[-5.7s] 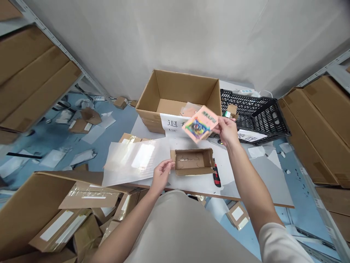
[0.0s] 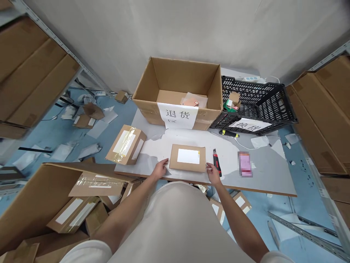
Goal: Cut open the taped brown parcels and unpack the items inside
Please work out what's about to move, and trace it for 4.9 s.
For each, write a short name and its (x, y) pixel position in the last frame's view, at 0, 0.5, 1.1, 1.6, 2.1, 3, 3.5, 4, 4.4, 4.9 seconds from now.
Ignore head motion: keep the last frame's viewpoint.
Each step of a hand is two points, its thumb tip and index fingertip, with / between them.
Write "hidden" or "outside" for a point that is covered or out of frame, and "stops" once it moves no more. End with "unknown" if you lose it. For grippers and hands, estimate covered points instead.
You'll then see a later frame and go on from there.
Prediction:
red and black utility knife: (217, 161) (217, 161) (217, 161) (217, 161) (217, 161) (217, 161) (217, 161) (201, 158) (184, 154) (187, 154)
left hand: (167, 167)/(169, 159) (171, 162)/(171, 161) (167, 158)/(170, 161) (171, 167)/(172, 162) (170, 159)/(172, 160) (174, 164)/(171, 158) (182, 167)/(185, 163) (177, 166)/(183, 162) stops
right hand: (207, 168)/(205, 164) (205, 165)/(204, 163) (208, 163)/(204, 164) (202, 170)/(202, 163) (205, 162)/(203, 163) (205, 163)/(203, 163) (210, 160)/(209, 160) unknown

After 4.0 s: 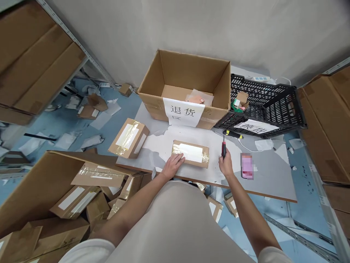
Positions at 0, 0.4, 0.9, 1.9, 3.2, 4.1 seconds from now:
red and black utility knife: (204, 158) (185, 152) (188, 152) (225, 163) (221, 164) (219, 166)
left hand: (179, 163)/(185, 159) (179, 162)/(186, 159) (179, 162)/(185, 159) (187, 166)/(187, 147) stops

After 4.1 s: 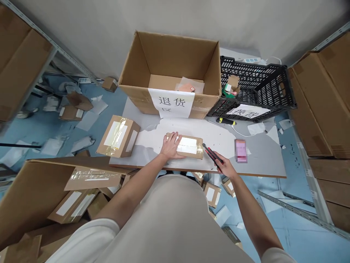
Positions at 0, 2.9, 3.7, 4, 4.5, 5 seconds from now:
red and black utility knife: (213, 156) (207, 150) (210, 140) (210, 151) stops
left hand: (184, 156)/(182, 136) (178, 145)/(175, 134) (174, 149)/(170, 134) (184, 158)/(181, 134) stops
right hand: (216, 160)/(213, 152) (207, 155)/(206, 151) (212, 143)/(210, 140) (214, 154)/(213, 147) (213, 150)/(212, 143) (213, 151)/(210, 145)

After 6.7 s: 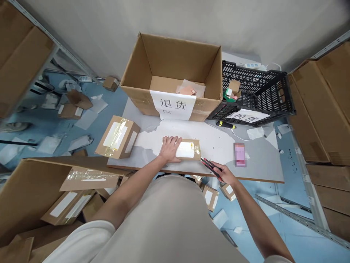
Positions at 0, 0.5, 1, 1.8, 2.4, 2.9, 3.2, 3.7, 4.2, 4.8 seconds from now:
red and black utility knife: (212, 167) (213, 154) (207, 147) (208, 156) (204, 149) (183, 151) (176, 151) (180, 154) (203, 156) (220, 156)
left hand: (180, 159)/(182, 138) (177, 156)/(167, 136) (167, 148)/(166, 147) (165, 160)/(165, 154) (170, 158)/(163, 147) (173, 163)/(178, 160) (173, 164)/(179, 161) (173, 165)/(178, 163) (173, 165)/(179, 163) (176, 161)/(179, 153)
right hand: (213, 166)/(209, 159) (212, 161)/(212, 158) (205, 151)/(205, 149) (206, 161)/(206, 159) (202, 156)/(203, 152) (189, 156)/(185, 149) (181, 156)/(179, 151) (185, 158)/(182, 154) (212, 160)/(206, 158) (223, 161)/(222, 156)

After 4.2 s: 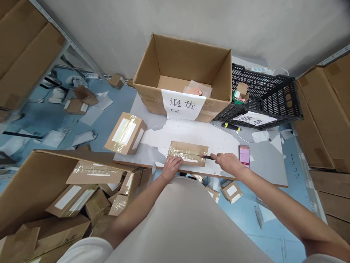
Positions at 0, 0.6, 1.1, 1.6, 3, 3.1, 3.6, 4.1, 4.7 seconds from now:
taped brown parcel with white labels: (188, 154) (187, 149) (189, 151) (189, 152) (190, 154) (190, 154) (189, 153) (190, 147) (190, 146)
red and black utility knife: (209, 157) (226, 157) (214, 162) (217, 161) (215, 170) (215, 172) (217, 160) (206, 140) (205, 159)
left hand: (179, 164)/(185, 162) (183, 160)/(185, 153) (185, 162)/(183, 142) (184, 164)/(184, 143) (184, 164)/(184, 144) (184, 165)/(185, 144) (182, 153)/(176, 137) (181, 160)/(176, 161) (186, 160)/(182, 156)
right hand: (218, 161)/(213, 159) (230, 162)/(227, 157) (217, 166)/(214, 157) (220, 164)/(215, 157) (217, 174)/(213, 166) (217, 175)/(213, 167) (219, 165)/(215, 164) (206, 143)/(204, 143) (206, 164)/(203, 164)

